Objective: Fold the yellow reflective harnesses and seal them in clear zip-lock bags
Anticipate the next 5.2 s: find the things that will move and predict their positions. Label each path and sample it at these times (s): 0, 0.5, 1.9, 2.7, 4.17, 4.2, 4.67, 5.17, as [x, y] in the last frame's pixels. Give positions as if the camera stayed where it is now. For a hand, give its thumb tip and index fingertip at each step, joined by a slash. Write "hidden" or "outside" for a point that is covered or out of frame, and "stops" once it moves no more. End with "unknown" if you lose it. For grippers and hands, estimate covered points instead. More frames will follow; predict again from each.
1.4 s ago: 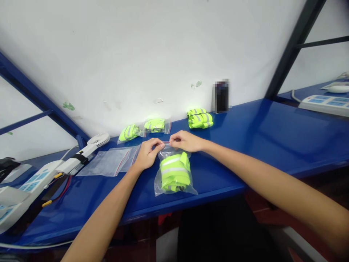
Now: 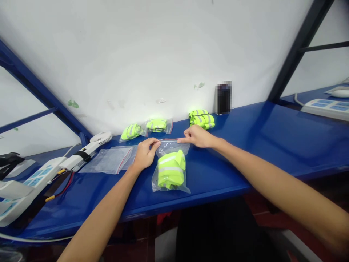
yellow harness in clear zip-lock bag: [171, 168] [166, 163] [147, 122] stops
yellow reflective harness: [202, 122] [202, 122] [202, 122] [192, 131] [177, 152] [178, 154] [182, 172] [183, 173]
left hand: [160, 142]/[161, 145] [156, 140]/[157, 141] [141, 140]/[140, 139] [146, 141]/[142, 133] [165, 152]/[167, 136] [164, 151]/[168, 137] [161, 141]/[163, 142] [154, 137]/[162, 140]
right hand: [177, 141]/[193, 139] [180, 139]/[185, 141] [163, 125]/[160, 119] [196, 132]/[187, 121] [177, 137]/[174, 129] [177, 137]/[173, 130] [180, 146]/[170, 126] [178, 132]/[176, 128]

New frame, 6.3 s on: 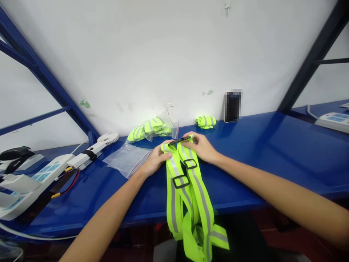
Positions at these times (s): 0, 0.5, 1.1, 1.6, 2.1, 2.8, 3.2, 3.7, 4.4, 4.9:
yellow reflective harness: [187, 186] [184, 183] [182, 186] [182, 187] [182, 184] [178, 184] [176, 182] [178, 182] stops
left hand: [172, 153]/[176, 142] [176, 151]/[171, 137] [175, 149]/[168, 136] [176, 150]/[167, 133] [177, 151]/[175, 144] [177, 151]/[172, 144] [174, 149]/[169, 142] [165, 146]/[169, 141] [169, 149]/[166, 138] [172, 146]/[166, 137]
right hand: [182, 144]/[183, 141] [177, 147]/[177, 139] [175, 147]/[177, 140] [175, 148]/[175, 141] [178, 146]/[179, 140] [177, 149]/[178, 140] [173, 148]/[173, 138] [174, 146]/[173, 136] [175, 149]/[179, 136] [177, 150]/[179, 138]

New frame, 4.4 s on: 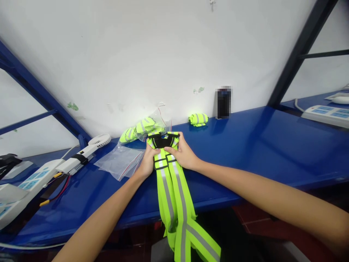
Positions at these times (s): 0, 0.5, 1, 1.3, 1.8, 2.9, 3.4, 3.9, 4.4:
right hand: [166, 148]/[170, 136] [167, 150]/[170, 138] [165, 152]/[165, 147] [163, 151]/[166, 142] [168, 138]/[166, 141] [167, 150]/[170, 126] [171, 147]/[172, 127] [169, 154]/[169, 129] [165, 149]/[164, 133]

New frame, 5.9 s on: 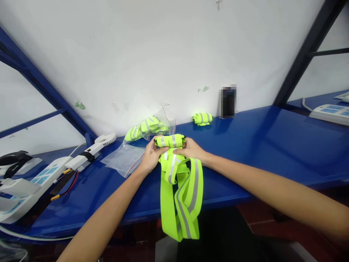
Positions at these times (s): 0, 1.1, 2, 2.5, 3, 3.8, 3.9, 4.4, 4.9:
yellow reflective harness: [177, 173] [175, 166] [174, 165] [175, 156] [170, 150] [172, 155] stops
left hand: [169, 148]/[164, 139] [164, 145]/[158, 136] [157, 144]/[163, 135] [169, 145]/[168, 138] [162, 140]/[158, 134] [165, 145]/[159, 134] [165, 145]/[159, 135] [166, 149]/[160, 137] [167, 149]/[164, 136]
right hand: [172, 152]/[169, 142] [172, 151]/[170, 141] [173, 146]/[172, 134] [174, 146]/[173, 134] [176, 144]/[172, 131] [178, 151]/[171, 140] [178, 152]/[171, 140] [176, 152]/[173, 134] [175, 137]/[172, 138]

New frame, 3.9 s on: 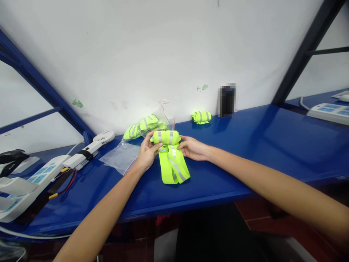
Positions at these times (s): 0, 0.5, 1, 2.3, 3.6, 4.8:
yellow reflective harness: [171, 154] [169, 152] [170, 153] [168, 148] [168, 143] [169, 146]
left hand: [164, 144]/[158, 133] [165, 147]/[159, 135] [166, 147]/[163, 134] [173, 149]/[169, 141] [169, 145]/[164, 136] [169, 149]/[161, 142]
right hand: [177, 150]/[170, 138] [175, 150]/[172, 132] [174, 136]/[170, 136] [171, 143]/[172, 131] [174, 159]/[169, 126] [172, 144]/[171, 136]

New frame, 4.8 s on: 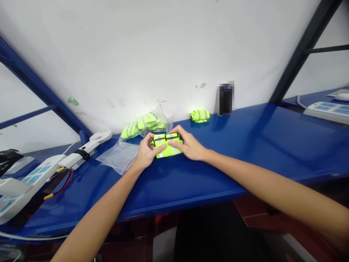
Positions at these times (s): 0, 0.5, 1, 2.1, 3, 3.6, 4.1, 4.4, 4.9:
yellow reflective harness: [167, 145] [169, 146] [173, 144] [174, 141] [177, 139] [175, 140] [174, 143] [174, 148] [175, 142]
clear zip-lock bag: [119, 156] [119, 156] [119, 156] [133, 154] [140, 157] [146, 157] [144, 157] [144, 156] [145, 150]
left hand: [167, 148]/[158, 141] [167, 147]/[157, 144] [151, 145]/[152, 136] [156, 149]/[158, 140] [166, 152]/[157, 157] [167, 150]/[165, 157] [160, 142]/[161, 147] [163, 143]/[165, 145] [171, 153]/[172, 131]
right hand: [170, 143]/[169, 135] [169, 144]/[163, 138] [173, 139]/[169, 137] [175, 135]/[173, 133] [177, 132]/[175, 130] [175, 133]/[174, 131] [174, 139]/[172, 136] [172, 142]/[169, 140] [173, 135]/[178, 127]

